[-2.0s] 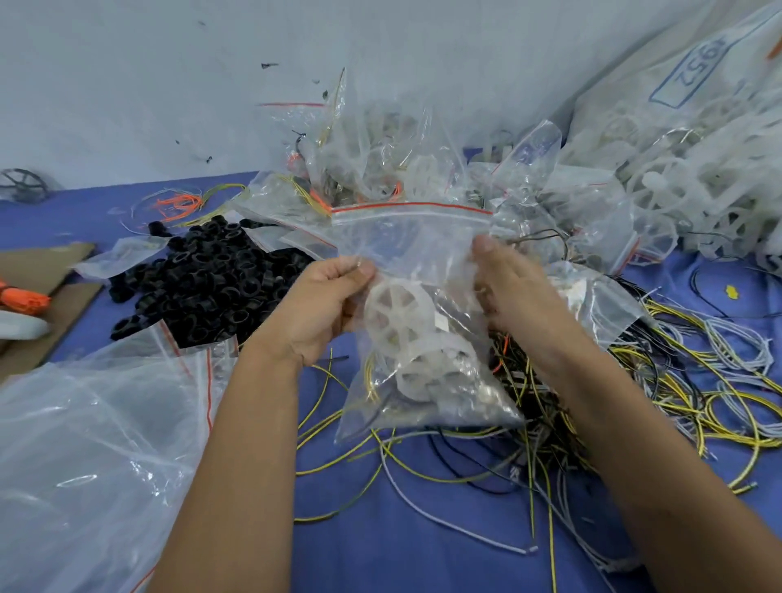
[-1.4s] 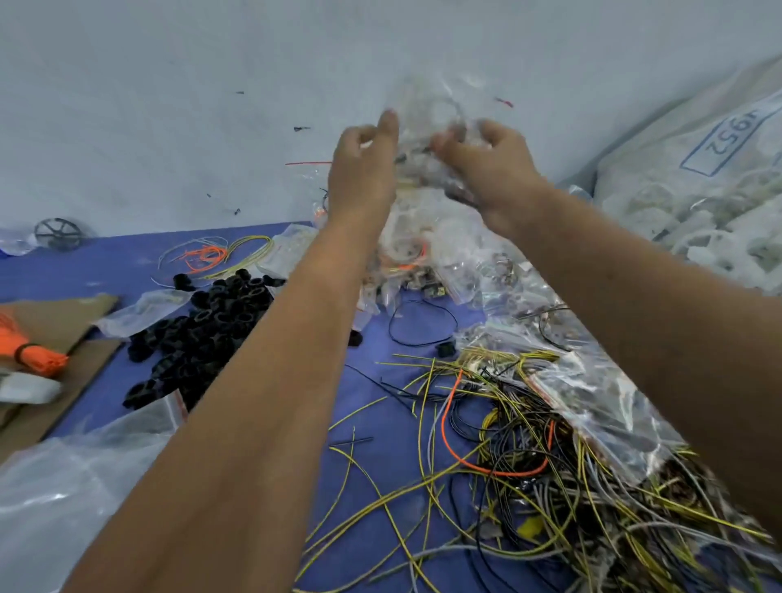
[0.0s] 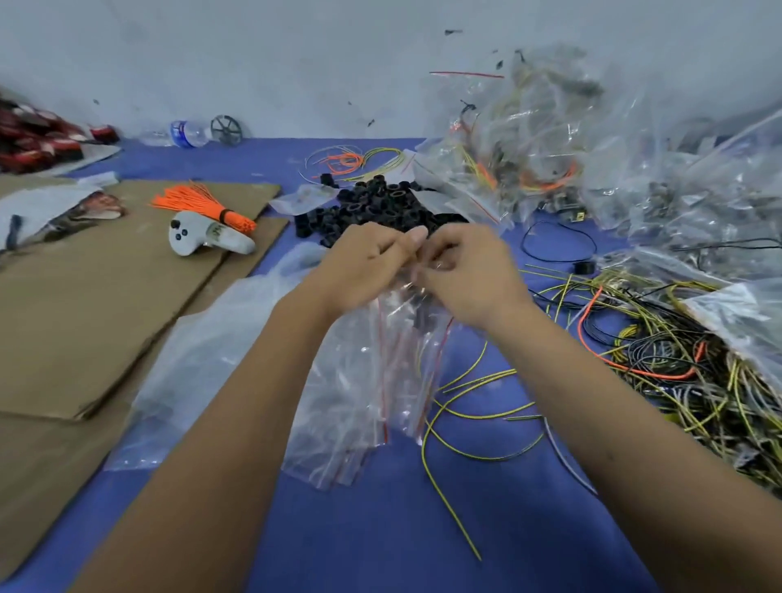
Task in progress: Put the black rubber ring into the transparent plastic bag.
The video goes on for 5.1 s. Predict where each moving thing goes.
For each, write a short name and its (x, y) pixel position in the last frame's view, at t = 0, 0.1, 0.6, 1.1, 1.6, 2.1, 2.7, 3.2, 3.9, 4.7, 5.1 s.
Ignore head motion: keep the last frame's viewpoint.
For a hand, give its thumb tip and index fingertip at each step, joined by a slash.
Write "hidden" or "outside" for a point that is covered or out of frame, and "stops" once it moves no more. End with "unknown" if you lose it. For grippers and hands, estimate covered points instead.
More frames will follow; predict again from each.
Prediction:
transparent zip bag with red seal: (397, 342) (451, 335) (489, 308) (489, 309) (485, 308) (492, 297) (498, 312) (507, 311) (512, 277) (529, 292) (526, 308)
black rubber ring: (584, 267) (584, 267) (584, 267) (584, 267) (584, 267) (584, 267) (629, 247) (593, 300) (436, 323) hidden hidden
left hand: (417, 230)/(393, 278) (426, 234)/(401, 273) (530, 220)/(508, 244) (559, 297)/(567, 316) (556, 305)/(555, 312) (540, 279)/(517, 283) (560, 306)/(540, 316) (563, 282)/(569, 292) (582, 271)/(589, 281) (607, 276)/(609, 283) (581, 264)/(581, 256)
right hand: (414, 274)/(421, 268) (442, 240)/(458, 252) (553, 306)/(564, 326) (568, 316)/(604, 334) (568, 316)/(606, 333) (611, 258)/(602, 249) (646, 246)/(640, 249) (611, 301)/(600, 289) (591, 310)/(593, 306) (590, 315)/(573, 295) (606, 301)/(585, 275)

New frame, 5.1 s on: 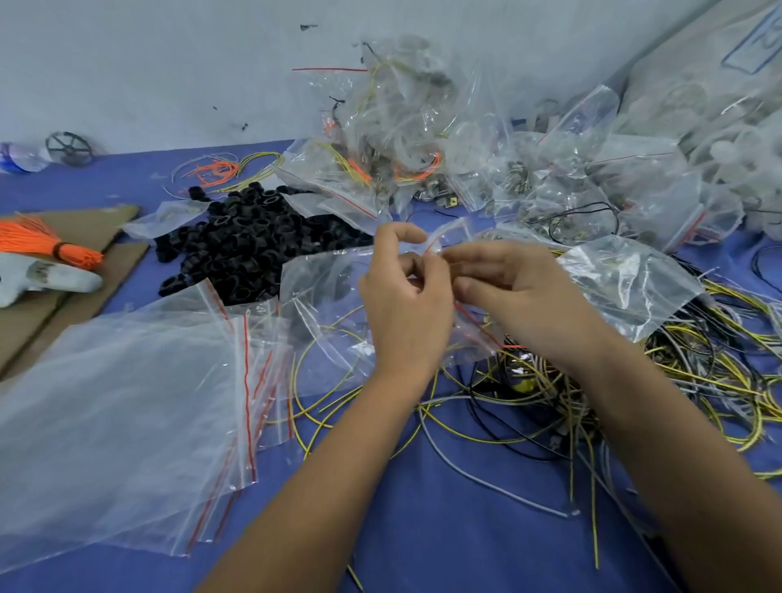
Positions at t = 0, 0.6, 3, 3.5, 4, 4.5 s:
transparent zip bag with red seal: (376, 306) (395, 319) (385, 304) stops
small clear bag of metal parts: (632, 284) hidden (345, 315) (340, 323) stops
left hand: (429, 251)/(425, 244) (447, 271)/(448, 267) (475, 253)/(478, 244) (412, 268)/(419, 270) (396, 262)/(402, 262) (396, 263)/(402, 261)
right hand: (460, 283)/(436, 262) (627, 237)/(636, 260) (426, 287)/(499, 294) (551, 259)/(545, 270) (516, 314)/(495, 305) (516, 289)/(515, 281)

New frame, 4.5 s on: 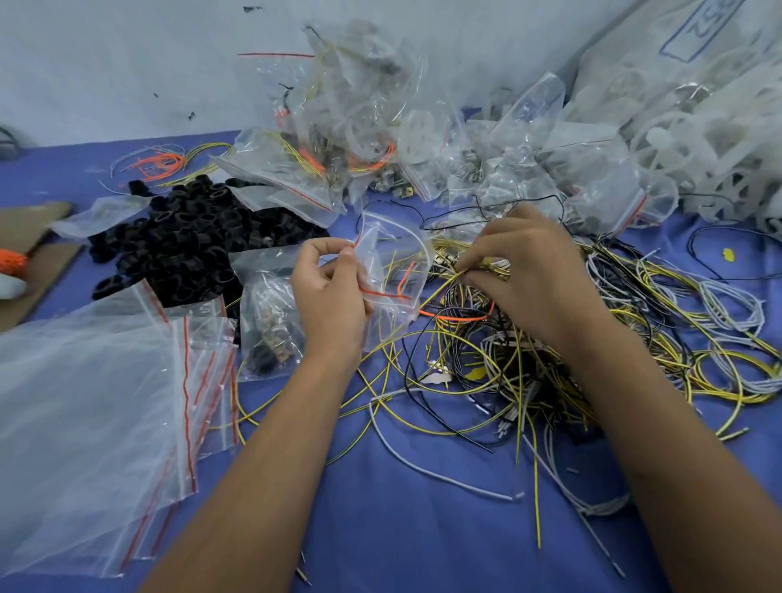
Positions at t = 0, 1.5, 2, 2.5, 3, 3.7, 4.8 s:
transparent zip bag with red seal: (328, 300) (330, 304) (327, 303) (332, 303) (332, 299) (335, 296) (347, 294)
small clear bag of metal parts: (276, 318) (293, 317) (294, 316) (286, 316) (292, 315) (291, 320) (298, 325)
coiled black cable: hidden (484, 269) (473, 256) (415, 240) (484, 232) hidden hidden
left hand: (343, 255)/(348, 253) (451, 300)/(448, 291) (451, 281)/(437, 291) (388, 241)/(402, 255) (410, 253)/(426, 224) (424, 275)/(430, 264) (439, 289)/(446, 265)
right hand: (462, 277)/(461, 269) (516, 218)/(521, 218) (509, 217)/(513, 220) (537, 245)/(526, 210) (501, 219)/(502, 218) (444, 249)/(444, 256) (431, 266)/(433, 261)

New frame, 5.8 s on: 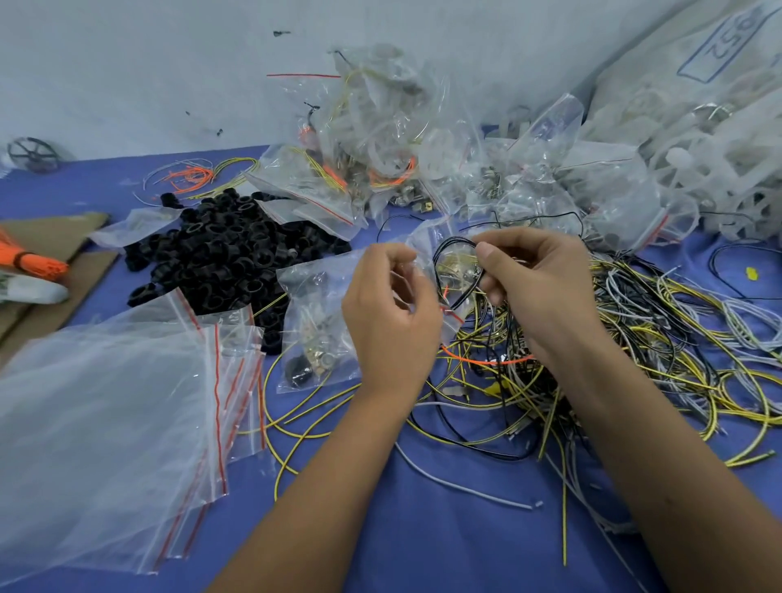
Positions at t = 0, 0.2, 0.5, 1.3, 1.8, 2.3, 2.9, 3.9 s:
transparent zip bag with red seal: (370, 306) (375, 303) (385, 300) (387, 310) (390, 311) (390, 312) (373, 322) (393, 318)
small clear bag of metal parts: (325, 333) (332, 332) (342, 330) hidden hidden hidden (320, 336) (341, 333)
coiled black cable: (457, 271) (441, 269) (416, 266) (432, 314) (400, 328) (399, 323) hidden (382, 317)
left hand: (412, 265)/(413, 259) (453, 279)/(462, 271) (472, 286)/(478, 281) (315, 265)/(323, 268) (334, 256)/(344, 264) (352, 258)/(363, 266) (400, 259)/(404, 276) (486, 288)/(480, 308)
right hand: (479, 249)/(474, 246) (451, 284)/(441, 274) (452, 271)/(451, 266) (433, 293)/(442, 304) (443, 322)/(427, 334) (434, 294)/(421, 283) (430, 317)/(423, 335) (587, 271)/(586, 262)

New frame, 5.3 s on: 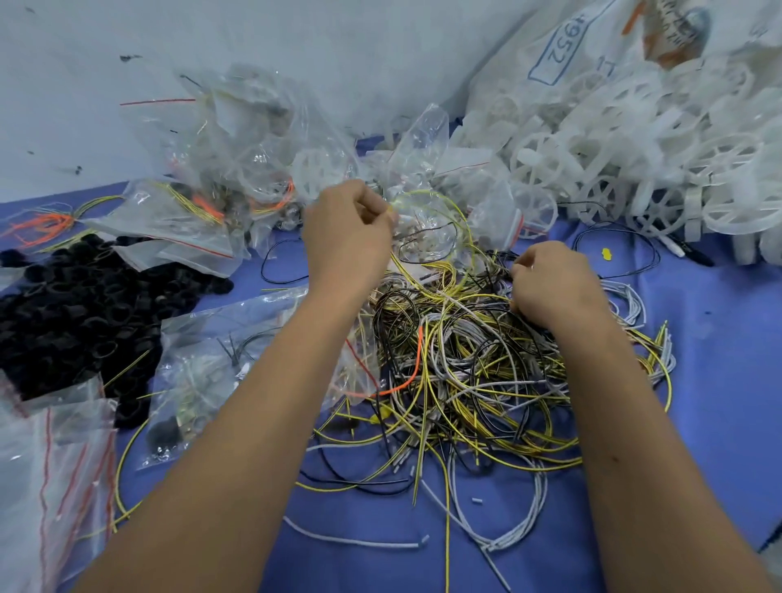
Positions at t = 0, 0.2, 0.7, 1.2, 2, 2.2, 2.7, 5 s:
transparent zip bag with red seal: (257, 364) (257, 364) (257, 364) (257, 364) (257, 364) (257, 364) (252, 363) (232, 338)
small clear bag of metal parts: (202, 389) (202, 389) (202, 389) (202, 389) (202, 389) (202, 389) (194, 388) (177, 380)
coiled black cable: (250, 355) (250, 355) (250, 355) (250, 355) (250, 355) (250, 355) (232, 361) hidden
coiled yellow cable: (428, 230) (394, 192) (400, 250) (392, 229) (404, 256) (394, 266) (379, 272) hidden
left hand: (395, 214)/(390, 218) (339, 174)/(334, 179) (352, 239)/(344, 242) (321, 235)/(316, 242) (372, 262)/(362, 270) (369, 256)/(357, 263) (322, 287)/(321, 308) (322, 268)/(310, 281)
right hand: (520, 267)/(521, 275) (523, 233)/(521, 248) (438, 227)/(415, 238) (475, 212)/(465, 214) (432, 225)/(422, 204) (420, 247)/(406, 249) (408, 223)/(394, 246) unknown

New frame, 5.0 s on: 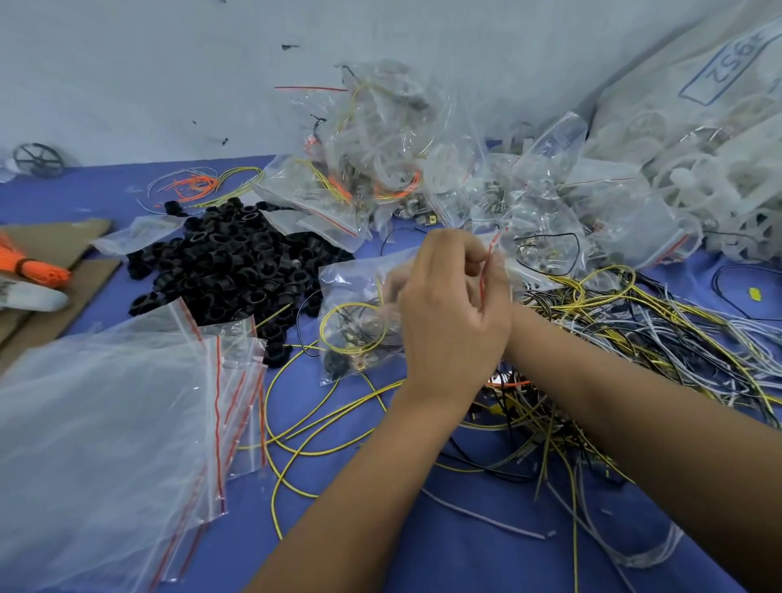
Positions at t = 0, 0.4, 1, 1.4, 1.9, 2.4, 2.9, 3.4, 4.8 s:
transparent zip bag with red seal: (409, 303) (411, 311) (433, 314) (431, 318) (414, 321) stops
small clear bag of metal parts: (364, 330) (369, 336) (387, 333) (384, 335) (370, 336) stops
coiled yellow cable: hidden (360, 328) (380, 330) (376, 332) (364, 333) (369, 335) stops
coiled light gray cable: hidden hidden hidden hidden (585, 346) (585, 346) (585, 346) (610, 341) (566, 285)
left hand: (486, 255)/(474, 265) (477, 270)/(469, 286) (536, 325)/(519, 328) (523, 326)/(522, 330) (467, 323)/(481, 300) (469, 323)/(493, 303) (521, 302)/(536, 302) (572, 312)/(581, 300) (493, 286)/(490, 290)

